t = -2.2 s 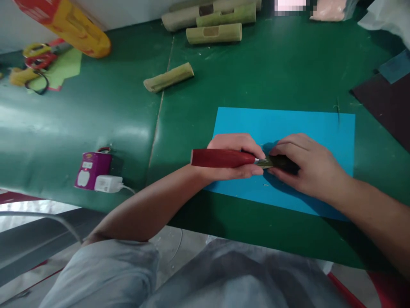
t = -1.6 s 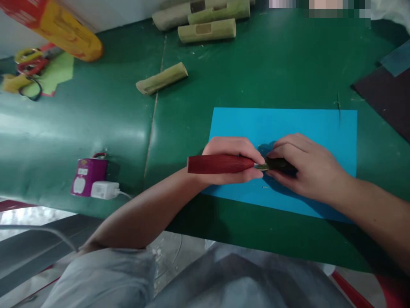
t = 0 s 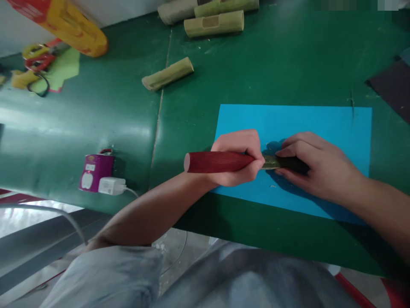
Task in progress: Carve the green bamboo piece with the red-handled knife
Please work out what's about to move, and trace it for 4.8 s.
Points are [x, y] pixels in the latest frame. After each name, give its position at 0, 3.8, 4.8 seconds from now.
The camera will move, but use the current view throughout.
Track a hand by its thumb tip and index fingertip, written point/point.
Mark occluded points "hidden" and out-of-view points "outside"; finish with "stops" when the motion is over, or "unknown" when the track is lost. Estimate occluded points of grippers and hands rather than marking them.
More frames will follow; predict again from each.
red-handled carving knife: [225, 162] [223, 144] [237, 158]
left hand: [273, 166]/[257, 168] [264, 149]/[252, 155] [278, 183]/[276, 167]
right hand: [275, 168]/[274, 161] [286, 173]/[290, 143] [272, 167]/[271, 159]

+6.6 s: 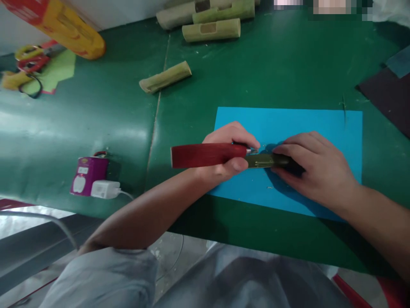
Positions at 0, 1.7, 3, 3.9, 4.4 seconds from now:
red-handled carving knife: [215, 154] outside [367, 130] [322, 156] [320, 160]
long dark green bamboo piece: [272, 161] [271, 147] [277, 160] [272, 160] [271, 161]
left hand: [252, 170]/[257, 151] [258, 155]/[256, 135] [251, 153]/[273, 131] [255, 155]/[273, 133] [254, 156]/[273, 134]
right hand: [272, 164]/[270, 154] [309, 152]/[317, 107] [299, 135]/[300, 129] [281, 163]/[276, 155] [281, 169]/[274, 160]

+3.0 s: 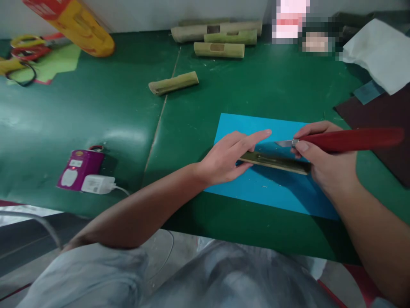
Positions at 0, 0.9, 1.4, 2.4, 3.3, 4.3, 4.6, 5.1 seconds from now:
red-handled carving knife: [340, 140] [308, 158] [306, 162] [308, 164] [310, 165] [310, 165] [315, 165] [311, 165]
left hand: [250, 155]/[270, 136] [253, 157]/[270, 139] [252, 158]/[270, 139] [250, 158]/[269, 139] [250, 158]/[270, 140] [251, 157]/[269, 138] [251, 157]/[268, 138] [256, 161]/[269, 140]
right hand: [290, 142]/[291, 137] [275, 164]/[272, 156] [275, 169]/[270, 160] [274, 170]/[271, 164] [277, 168]/[272, 163] [275, 168]/[271, 164] [279, 167]/[277, 166] [273, 167]/[276, 163]

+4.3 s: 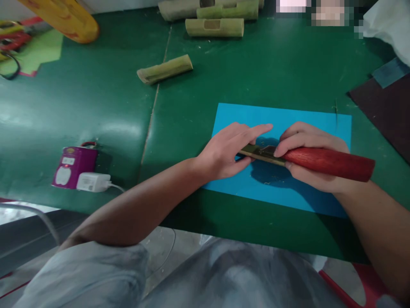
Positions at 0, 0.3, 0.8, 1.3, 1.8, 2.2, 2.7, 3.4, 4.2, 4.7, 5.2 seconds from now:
red-handled carving knife: [319, 161] [326, 160] [321, 160] [319, 155] [319, 156] [318, 157] [327, 161] [327, 156] [318, 152] [317, 141] [319, 139]
left hand: [252, 151]/[272, 131] [252, 152]/[271, 130] [257, 156]/[272, 132] [256, 159]/[272, 134] [256, 160]/[272, 134] [255, 160]/[272, 134] [257, 162]/[271, 135] [256, 159]/[271, 133] [256, 159]/[270, 131] [254, 157]/[270, 132] [252, 157]/[268, 128]
right hand: [278, 164]/[274, 160] [283, 163]/[281, 162] [276, 163]/[280, 159] [279, 157]/[277, 153] [277, 158]/[275, 155] [272, 160]/[275, 155] [278, 160]/[281, 160] [277, 157]/[279, 154] [278, 165]/[282, 154] [278, 154]/[280, 145] [281, 147]/[288, 140]

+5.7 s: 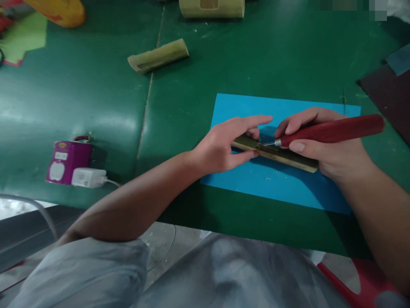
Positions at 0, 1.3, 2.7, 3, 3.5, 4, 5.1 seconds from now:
red-handled carving knife: [324, 133] [325, 132] [351, 141] [355, 139] [354, 142] [355, 142] [324, 141]
right hand: [280, 146]/[288, 133] [286, 141]/[290, 133] [294, 141]/[304, 147] [298, 137]/[309, 144] [301, 139]/[307, 145] [299, 137]/[308, 145] [278, 145]/[287, 141]

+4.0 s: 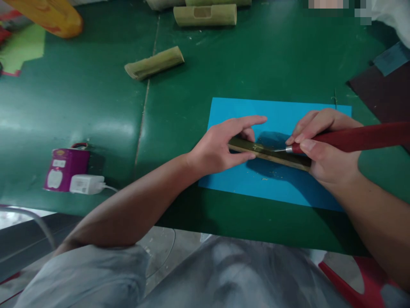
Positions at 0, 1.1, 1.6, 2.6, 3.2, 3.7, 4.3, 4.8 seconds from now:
red-handled carving knife: [344, 140] [316, 141] [336, 146] [316, 138] [313, 138] [314, 142] [323, 142] [339, 141]
right hand: [291, 138]/[300, 145] [273, 146]/[281, 142] [288, 141]/[298, 150] [274, 143]/[277, 137] [270, 142]/[275, 135] [266, 141]/[275, 138] [277, 135]/[282, 139] [294, 133]/[301, 144]

